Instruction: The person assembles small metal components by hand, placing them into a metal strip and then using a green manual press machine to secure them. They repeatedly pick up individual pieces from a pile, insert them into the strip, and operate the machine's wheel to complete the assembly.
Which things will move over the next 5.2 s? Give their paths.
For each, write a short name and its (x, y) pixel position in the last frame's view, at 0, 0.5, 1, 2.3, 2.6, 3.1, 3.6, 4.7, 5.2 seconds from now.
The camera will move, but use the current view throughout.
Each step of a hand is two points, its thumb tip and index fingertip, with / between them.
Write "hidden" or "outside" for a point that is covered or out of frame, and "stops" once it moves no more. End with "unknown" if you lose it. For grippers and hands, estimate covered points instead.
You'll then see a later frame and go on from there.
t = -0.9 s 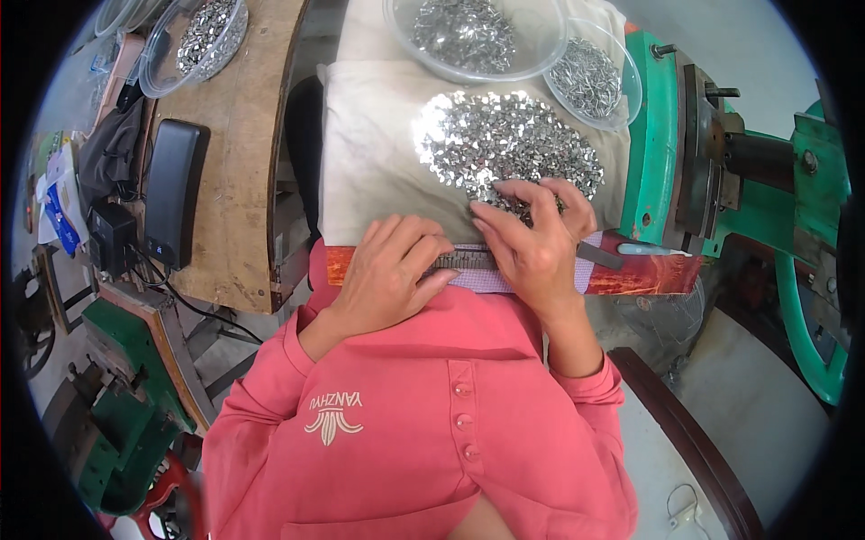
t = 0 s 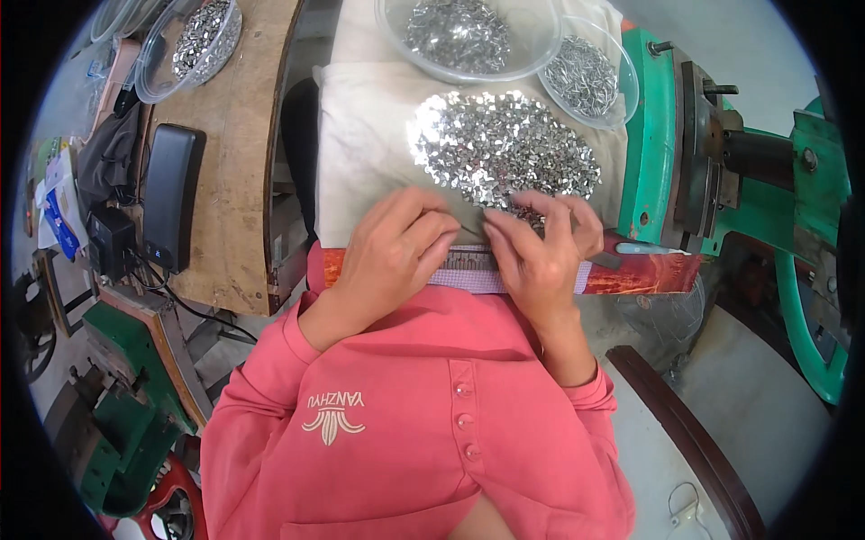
small silver metal piece: hidden (471, 197) (453, 208) (454, 260) (454, 258) hidden hidden hidden hidden
small silver metal piece: hidden hidden hidden (451, 206) (461, 204) (490, 246) hidden hidden hidden
left hand: (446, 242)/(446, 226) (461, 210)/(462, 200) (440, 214)/(443, 204) (438, 266)/(438, 258) (443, 265)/(441, 256) (448, 263)/(442, 252) (448, 264)/(447, 241) (476, 249)/(468, 227) (422, 240)/(415, 220)
right hand: (489, 235)/(490, 225) (498, 227)/(497, 217) (480, 215)/(485, 210) (468, 211)/(469, 211) (476, 208)/(476, 204) (498, 252)/(499, 246) (479, 206)/(479, 197) (495, 206)/(497, 197) (437, 190)/(447, 183)

